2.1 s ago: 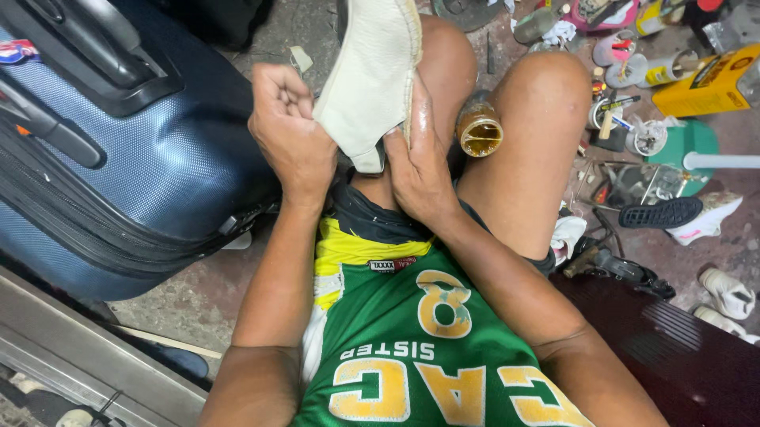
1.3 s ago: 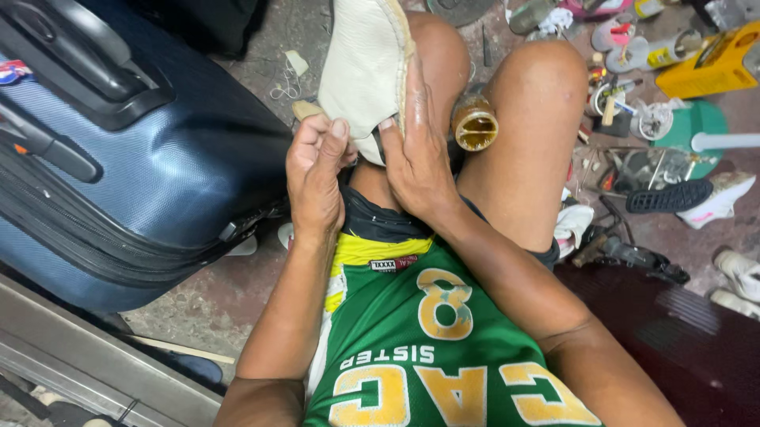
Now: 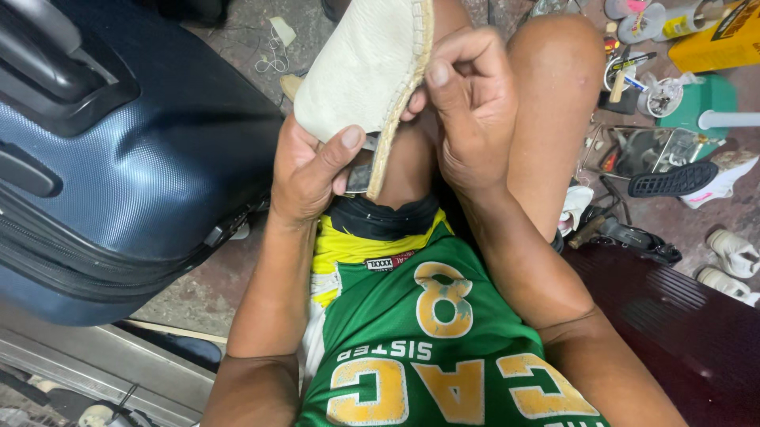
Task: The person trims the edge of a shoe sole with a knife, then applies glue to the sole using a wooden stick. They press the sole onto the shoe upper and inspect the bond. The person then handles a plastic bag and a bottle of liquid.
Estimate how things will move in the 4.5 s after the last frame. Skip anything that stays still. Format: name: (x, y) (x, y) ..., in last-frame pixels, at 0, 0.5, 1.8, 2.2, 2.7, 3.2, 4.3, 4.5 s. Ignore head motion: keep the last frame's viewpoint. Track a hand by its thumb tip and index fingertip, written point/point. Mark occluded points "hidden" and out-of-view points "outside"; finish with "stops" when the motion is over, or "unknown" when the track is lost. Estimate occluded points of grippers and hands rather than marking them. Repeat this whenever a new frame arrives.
white espadrille sandal: (366, 77) (389, 86) (374, 77) (387, 86) (385, 80) (319, 68) (274, 35) (257, 3)
left hand: (358, 131)/(386, 97) (340, 129)/(373, 86) (388, 152)/(386, 95) (422, 175)/(409, 127) (417, 168)/(403, 127) (273, 109)/(326, 73) (285, 83)/(301, 50) (279, 76)/(277, 21)
right hand: (439, 69)/(438, 69) (442, 80)/(459, 10) (425, 79)/(432, 7) (444, 85)/(438, 16) (446, 87)/(438, 16) (488, 412)/(458, 358) (493, 185)/(512, 49) (478, 151)/(492, 50)

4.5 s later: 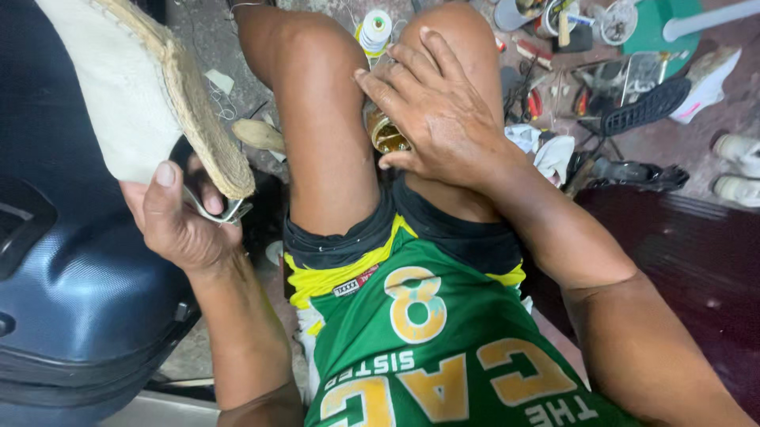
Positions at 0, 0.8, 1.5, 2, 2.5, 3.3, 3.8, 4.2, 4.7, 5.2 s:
white espadrille sandal: (142, 95) (282, 13) (301, 7) (313, 26) stops
small jar of amber glue: (387, 133) (467, 101) (506, 86) (469, 60) (437, 40) (445, 72) (452, 73) (456, 72) stops
round jar lid: hidden hidden (478, 30) (478, 30) (471, 24) (457, 52) (459, 62) (465, 60) (472, 60) (471, 52)
left hand: (157, 171)/(150, 116) (297, 28)/(298, 16) (323, 4)/outside (455, 62)/(472, 13) (445, 50)/(445, 14) (459, 74)/(456, 58) (464, 76)/(458, 62) (472, 75)/(465, 65) (478, 73)/(470, 54) (474, 72)/(464, 59)

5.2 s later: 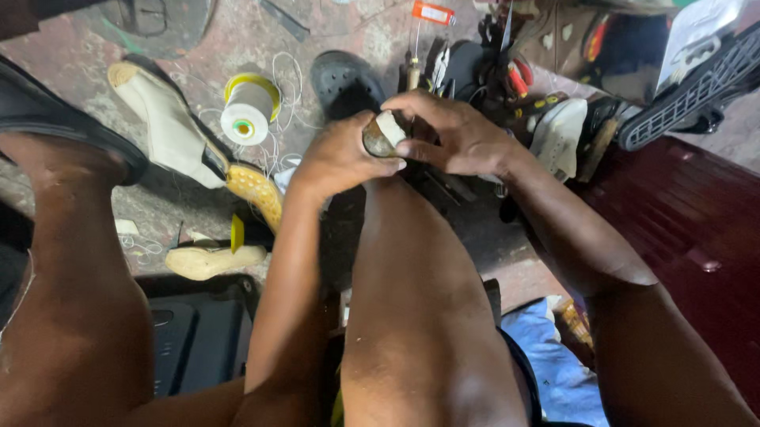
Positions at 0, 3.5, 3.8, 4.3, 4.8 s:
right hand: (397, 143)/(395, 109) outside unknown

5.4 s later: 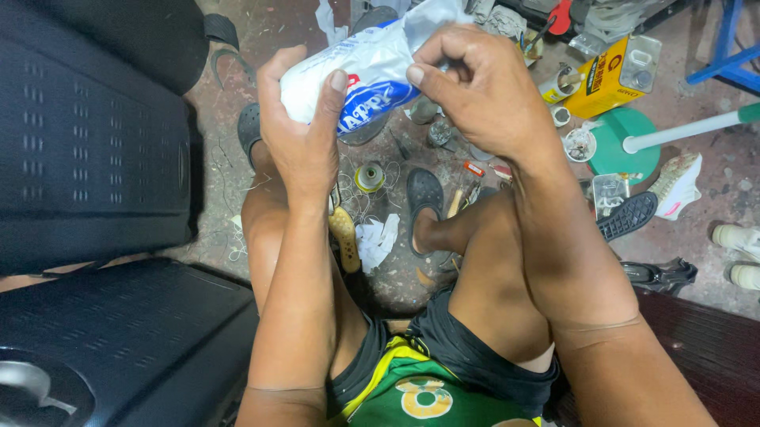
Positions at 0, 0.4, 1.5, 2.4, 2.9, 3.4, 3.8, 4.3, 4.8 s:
white and blue Happy plastic bag: (362, 77) (367, 94) (367, 93) hidden hidden (371, 130) (367, 116) (375, 122) (378, 124)
left hand: (339, 78)/(299, 52) (320, 74)/(304, 57) (325, 78)/(320, 65) unknown
right hand: (411, 75)/(416, 72) (407, 95)/(406, 105) (395, 89)/(373, 71) unknown

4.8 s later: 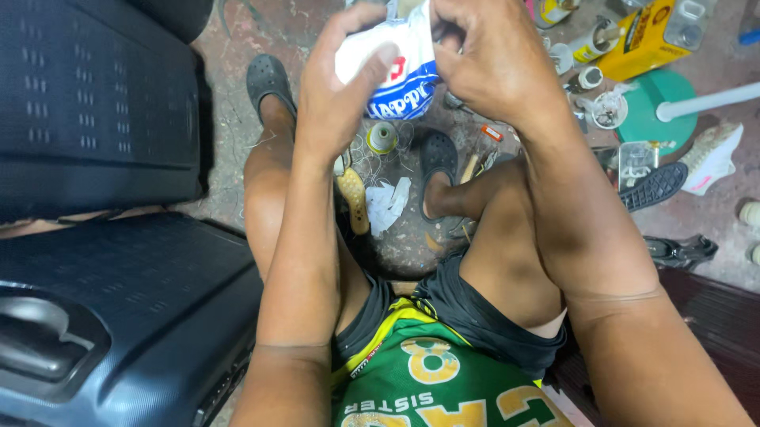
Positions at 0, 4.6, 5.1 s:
left hand: (393, 58)/(377, 20) (453, 103)/(451, 104) (433, 103)/(432, 103)

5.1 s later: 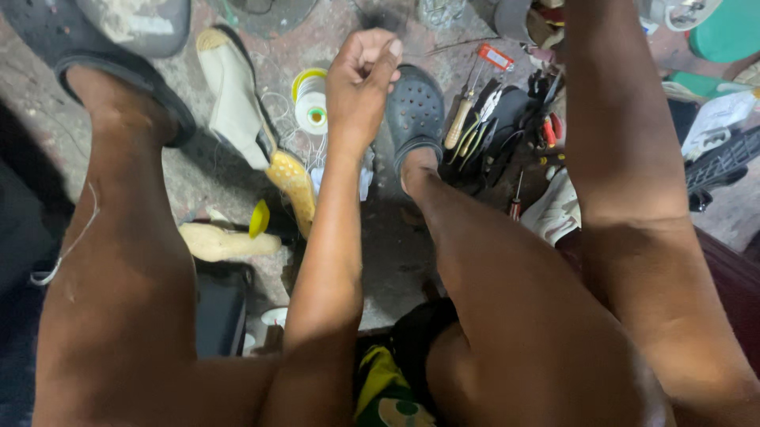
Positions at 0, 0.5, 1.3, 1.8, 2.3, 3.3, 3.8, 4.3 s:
clear bottle with red and yellow label: hidden (489, 16) (427, 102) (424, 102) (414, 92) (417, 83) (419, 82) (423, 89)
small white cotton wad: hidden hidden hidden hidden hidden (452, 72) (462, 68) (473, 60)
left hand: (395, 48)/(393, 43) (388, 48)/(374, 18) (428, 137)/(421, 72) (429, 139)/(418, 80) (424, 129)/(409, 68) (429, 121)/(409, 61) (424, 123)/(406, 61) (420, 131)/(407, 67)

